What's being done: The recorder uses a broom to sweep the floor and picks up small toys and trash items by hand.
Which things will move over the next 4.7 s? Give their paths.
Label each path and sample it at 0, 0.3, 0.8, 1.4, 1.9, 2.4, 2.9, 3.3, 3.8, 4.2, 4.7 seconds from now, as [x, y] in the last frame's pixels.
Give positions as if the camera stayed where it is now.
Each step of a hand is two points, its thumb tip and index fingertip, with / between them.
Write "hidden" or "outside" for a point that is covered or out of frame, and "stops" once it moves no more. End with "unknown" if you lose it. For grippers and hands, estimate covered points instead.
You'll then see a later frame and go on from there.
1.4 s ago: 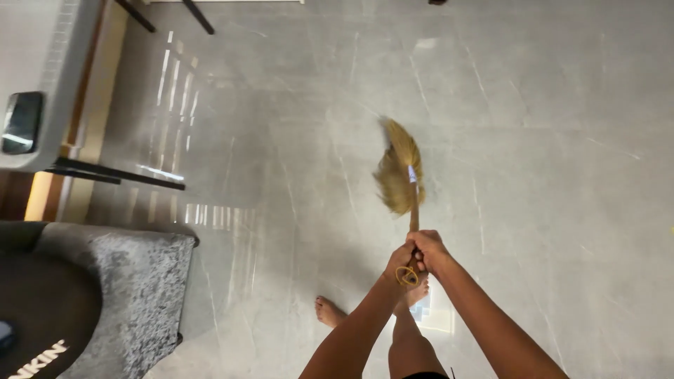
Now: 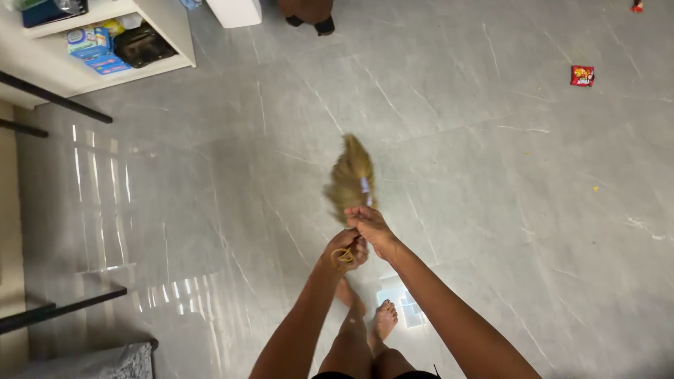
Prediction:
straw broom with wooden handle: [361, 198] [407, 169] [352, 195] [518, 174] [542, 152] [463, 185] [628, 108] outside [595, 182] outside outside
left hand: [359, 232]/[361, 234] [373, 206]/[376, 205] [334, 242]/[326, 246] [497, 206]/[495, 207] [504, 204]/[498, 209] [475, 208]/[472, 212] [618, 134]/[619, 135] outside/[672, 149] [611, 203]/[611, 209] [651, 200]/[645, 201] outside
right hand: [350, 221]/[346, 215] [369, 196]/[366, 189] [366, 200]/[363, 195] [506, 190]/[500, 181] [520, 178]/[510, 171] [548, 159]/[535, 156] [633, 130]/[621, 130] [638, 120]/[634, 114] [633, 162]/[619, 157] [641, 196]/[624, 187] outside

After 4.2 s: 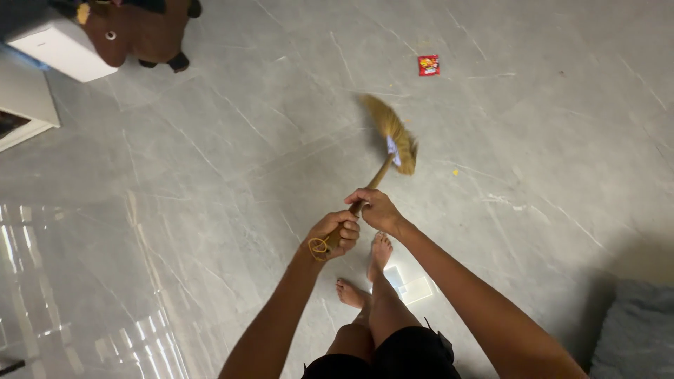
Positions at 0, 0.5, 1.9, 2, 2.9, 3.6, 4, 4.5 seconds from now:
straw broom with wooden handle: [384, 171] [424, 182] [453, 135] [475, 136] [627, 257] outside outside [649, 52]
left hand: [354, 216]/[350, 217] [380, 227]/[372, 226] [482, 184]/[479, 193] [511, 185]/[512, 189] [649, 273]/[650, 271] outside outside outside
right hand: [363, 209]/[351, 202] [380, 220]/[375, 214] [482, 189]/[471, 188] [519, 187]/[506, 185] outside outside outside outside

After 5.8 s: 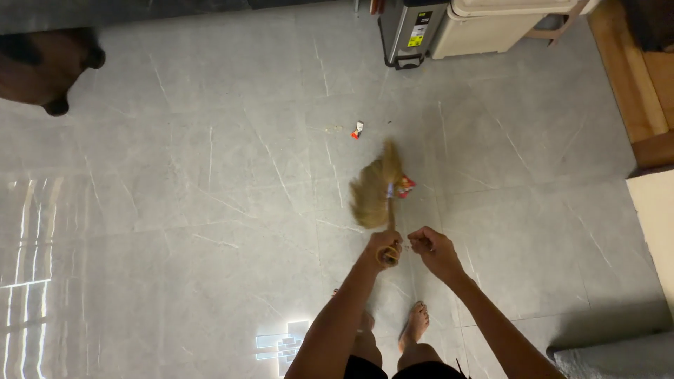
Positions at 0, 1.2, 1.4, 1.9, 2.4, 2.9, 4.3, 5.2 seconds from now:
straw broom with wooden handle: [389, 204] [295, 123] [328, 108] [378, 98] [166, 91] [138, 99] [460, 18] [426, 58]
red square snack packet: [405, 186] [458, 180] stops
small orange and silver wrapper: [358, 130] [358, 130] [358, 130] [437, 119] [446, 132] stops
left hand: [399, 238]/[396, 241] [318, 154]/[315, 152] [352, 148]/[352, 152] [349, 131]/[345, 135] [137, 146]/[149, 147] [151, 123]/[154, 126] [446, 54]/[442, 54] [418, 93]/[415, 92]
right hand: [413, 243]/[410, 238] [382, 166]/[377, 167] [387, 164]/[383, 165] [359, 134]/[359, 131] [185, 113]/[185, 109] [244, 107]/[243, 106] [446, 98]/[441, 93] [447, 102]/[443, 99]

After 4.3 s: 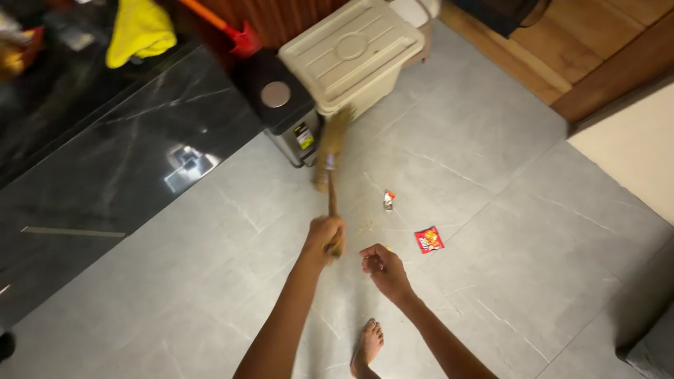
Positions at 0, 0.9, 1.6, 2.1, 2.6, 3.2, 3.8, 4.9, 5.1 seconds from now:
straw broom with wooden handle: [332, 181] [326, 215] [302, 243] [364, 245] [351, 272] [320, 374] [530, 302] outside [626, 326]
red square snack packet: [429, 240] [429, 240] [429, 240] [429, 240] [429, 240] [429, 240] [489, 206] [535, 170] [535, 170]
small orange and silver wrapper: [389, 200] [389, 200] [389, 200] [389, 200] [425, 209] [422, 243] [553, 229] [466, 116] [466, 116]
left hand: [342, 223]/[338, 228] [341, 258]/[336, 260] [275, 326]/[279, 316] [370, 275]/[366, 278] outside/[313, 360] outside [539, 370]/[539, 370] outside [665, 370]/outside
right hand: [371, 262]/[363, 257] [374, 260]/[368, 257] [349, 267]/[346, 253] [373, 269]/[367, 261] [328, 336]/[313, 331] outside [510, 355]/[506, 342] [636, 361]/[621, 358] [657, 310]/[645, 308]

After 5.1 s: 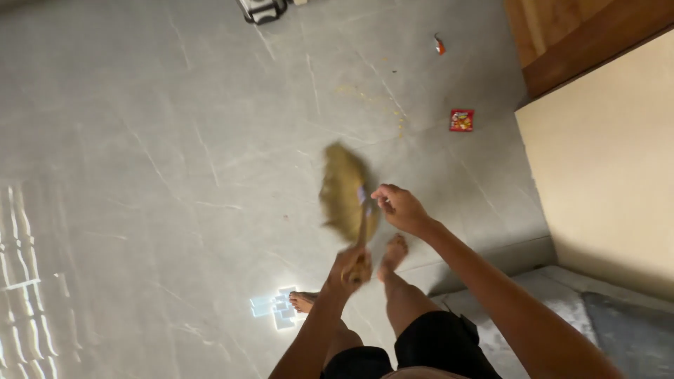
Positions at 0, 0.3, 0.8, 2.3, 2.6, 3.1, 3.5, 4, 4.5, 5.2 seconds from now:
straw broom with wooden handle: [360, 211] [420, 161] [300, 256] [554, 262] [569, 269] [565, 151] [670, 191] outside outside outside
red square snack packet: [461, 120] [461, 120] [461, 120] [461, 120] [461, 120] [458, 114] [421, 61] stops
grey velvet chair: [579, 321] [579, 321] [579, 321] [579, 321] [579, 321] [579, 321] [579, 321] [579, 321] outside outside
left hand: [364, 248]/[363, 256] [395, 219]/[387, 225] [308, 332]/[308, 324] [505, 298]/[496, 296] [543, 272]/[542, 271] [541, 194]/[537, 192] [610, 215]/[595, 214] outside outside outside
right hand: [381, 201]/[374, 197] [408, 205]/[391, 195] [362, 222]/[347, 217] [543, 225]/[533, 215] [591, 239]/[584, 230] [620, 221]/[614, 210] outside outside outside outside

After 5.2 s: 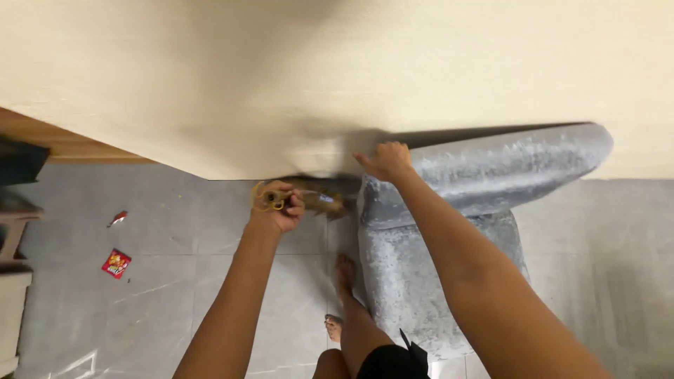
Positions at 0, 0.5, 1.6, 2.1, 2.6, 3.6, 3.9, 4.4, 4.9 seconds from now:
straw broom with wooden handle: [314, 198] [315, 198] [315, 219] [334, 215] [336, 209] [309, 178] [321, 181] [383, 182] [405, 166]
grey velvet chair: [463, 226] [480, 241] [598, 375] [598, 375] [598, 375] [598, 375] hidden hidden hidden
left hand: [288, 184]/[286, 189] [286, 194]/[292, 186] [288, 211]/[294, 205] [313, 202]/[319, 195] [268, 168]/[300, 156] [285, 132]/[271, 157] [255, 129]/[263, 155] [332, 141]/[339, 157] [366, 121]/[363, 132]
right hand: [355, 156]/[382, 164] [369, 158]/[388, 165] [403, 229]/[409, 227] [428, 227]/[429, 224] [399, 139]/[402, 119] [308, 138]/[293, 118] [284, 138]/[258, 121] [368, 144]/[346, 140] [418, 115]/[385, 115]

